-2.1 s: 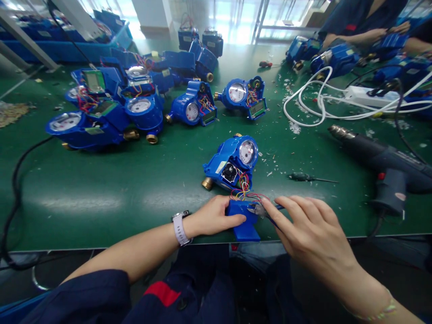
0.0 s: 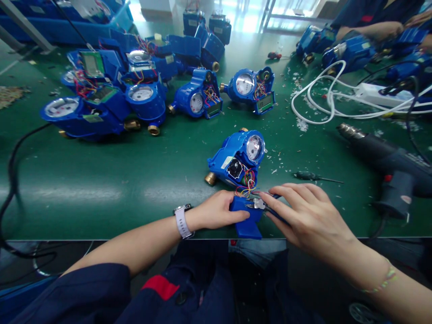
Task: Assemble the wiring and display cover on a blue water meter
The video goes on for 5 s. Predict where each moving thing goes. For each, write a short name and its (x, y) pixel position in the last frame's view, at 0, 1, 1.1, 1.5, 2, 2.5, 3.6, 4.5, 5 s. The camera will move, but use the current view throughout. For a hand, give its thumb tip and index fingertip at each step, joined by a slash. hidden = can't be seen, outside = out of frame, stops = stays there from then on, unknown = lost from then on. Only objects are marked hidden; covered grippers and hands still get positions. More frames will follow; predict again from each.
left hand: (251, 217)/(257, 208) (251, 215)/(255, 208) (251, 215)/(255, 209) (251, 216)/(253, 209) (250, 214)/(255, 209) (251, 215)/(254, 209) (251, 209)/(252, 207) stops

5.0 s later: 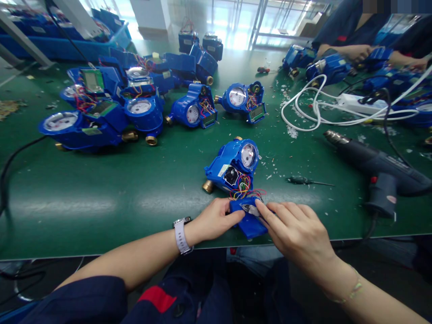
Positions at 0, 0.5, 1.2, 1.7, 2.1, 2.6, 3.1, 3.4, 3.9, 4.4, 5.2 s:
blue-handled cutting pliers: (258, 212) (267, 223) (278, 228) (274, 221) (271, 218) (272, 220) (279, 225) (271, 223) (277, 226) (271, 215) (266, 212)
blue display cover with wired LCD: (249, 220) (247, 219) (246, 218) (244, 215) (242, 214) (242, 214) (242, 214) (243, 215) (240, 215) (241, 221) (238, 220)
left hand: (248, 214)/(249, 217) (249, 215)/(251, 216) (246, 216)/(247, 214) (245, 216)/(248, 203) (243, 214)/(246, 204) (242, 213)/(246, 204) (241, 214)/(247, 203) (242, 214)/(247, 203) (241, 214)/(244, 207) (245, 215)/(239, 218) (244, 214)/(240, 214)
right hand: (266, 216)/(256, 203) (269, 223)/(260, 211) (278, 230)/(273, 219) (274, 222)/(267, 211) (272, 219)/(266, 212) (268, 219)/(260, 211) (277, 225)/(270, 215) (267, 222)/(263, 211) (275, 227)/(268, 217) (276, 220)/(270, 208) (272, 214)/(265, 205)

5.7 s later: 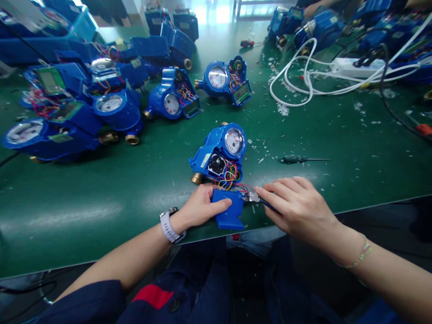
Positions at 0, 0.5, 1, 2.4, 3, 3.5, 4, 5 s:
blue-handled cutting pliers: (261, 200) (254, 197) (254, 197) (277, 174) (283, 174) stops
blue display cover with wired LCD: (229, 208) (227, 208) (227, 208) (232, 207) (233, 203) (231, 205) (233, 211) (240, 212)
left hand: (234, 202)/(227, 205) (233, 203)/(227, 205) (232, 201)/(225, 205) (238, 204)/(237, 198) (238, 203)/(242, 193) (237, 207)/(238, 199) (240, 208)/(238, 206) (240, 205)/(247, 198)
right hand: (264, 199)/(257, 191) (260, 198)/(253, 189) (260, 196)/(254, 189) (273, 175)/(280, 173) (253, 200)/(249, 195) (250, 197)/(248, 201) (260, 200)/(262, 196) (250, 208)/(249, 189)

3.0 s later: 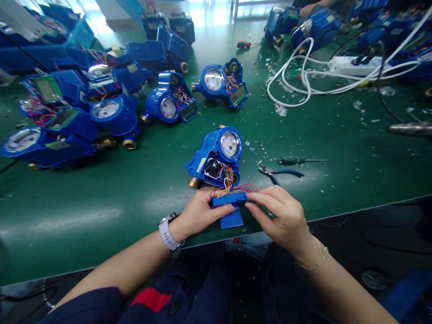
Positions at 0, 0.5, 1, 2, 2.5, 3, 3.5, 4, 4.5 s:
blue display cover with wired LCD: (230, 208) (228, 209) (230, 216) (237, 217) (267, 205) (268, 200) (266, 199) (262, 202) (282, 193)
left hand: (235, 208)/(239, 196) (234, 212)/(236, 203) (237, 214)/(235, 210) (236, 210)/(244, 202) (249, 204)/(252, 188) (256, 195)/(257, 198) (256, 195)/(256, 199) (256, 188)/(253, 188) (266, 191)/(258, 192)
right hand: (249, 204)/(246, 199) (246, 202)/(245, 205) (257, 204)/(259, 200) (247, 212)/(246, 193) (265, 199)/(262, 172) (264, 196)/(262, 174) (260, 197)/(256, 183) (261, 198)/(259, 178) (262, 209)/(291, 171)

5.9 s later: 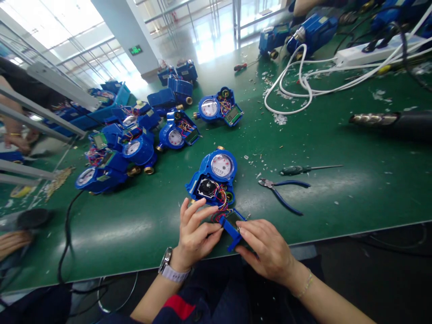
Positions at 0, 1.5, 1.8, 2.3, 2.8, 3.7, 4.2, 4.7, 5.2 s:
blue display cover with wired LCD: (232, 227) (231, 226) (242, 230) (252, 229) (245, 216) (233, 213) (236, 218) (229, 222) (239, 221)
left hand: (219, 223)/(220, 229) (212, 222)/(216, 224) (229, 224)/(230, 226) (240, 216)/(241, 217) (241, 186)/(240, 189) (226, 187)/(230, 190) (219, 212)/(220, 213) (215, 215)/(215, 220) (212, 214)/(208, 202)
right hand: (242, 245)/(238, 233) (240, 259)/(234, 243) (240, 249)/(247, 214) (252, 246)/(259, 204) (264, 227)/(240, 193) (244, 226)/(228, 183) (229, 238)/(231, 197) (226, 240)/(226, 201) (228, 242)/(232, 200)

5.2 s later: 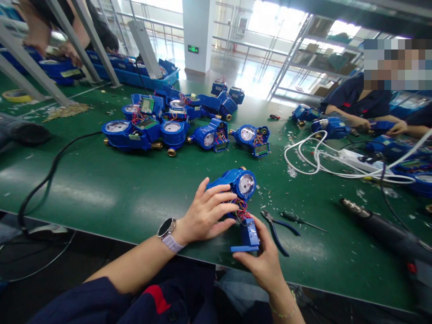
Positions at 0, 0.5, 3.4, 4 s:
blue display cover with wired LCD: (248, 236) (243, 237) (208, 239) (210, 241)
blue water meter with exposed wiring: (234, 189) (234, 190) (234, 199) (234, 199)
left hand: (233, 219)/(236, 208) (222, 207)/(232, 185) (213, 255)/(215, 231) (213, 250)/(214, 234)
right hand: (232, 250)/(246, 216) (231, 248)/(249, 214) (214, 254)/(216, 232) (218, 257)/(218, 239)

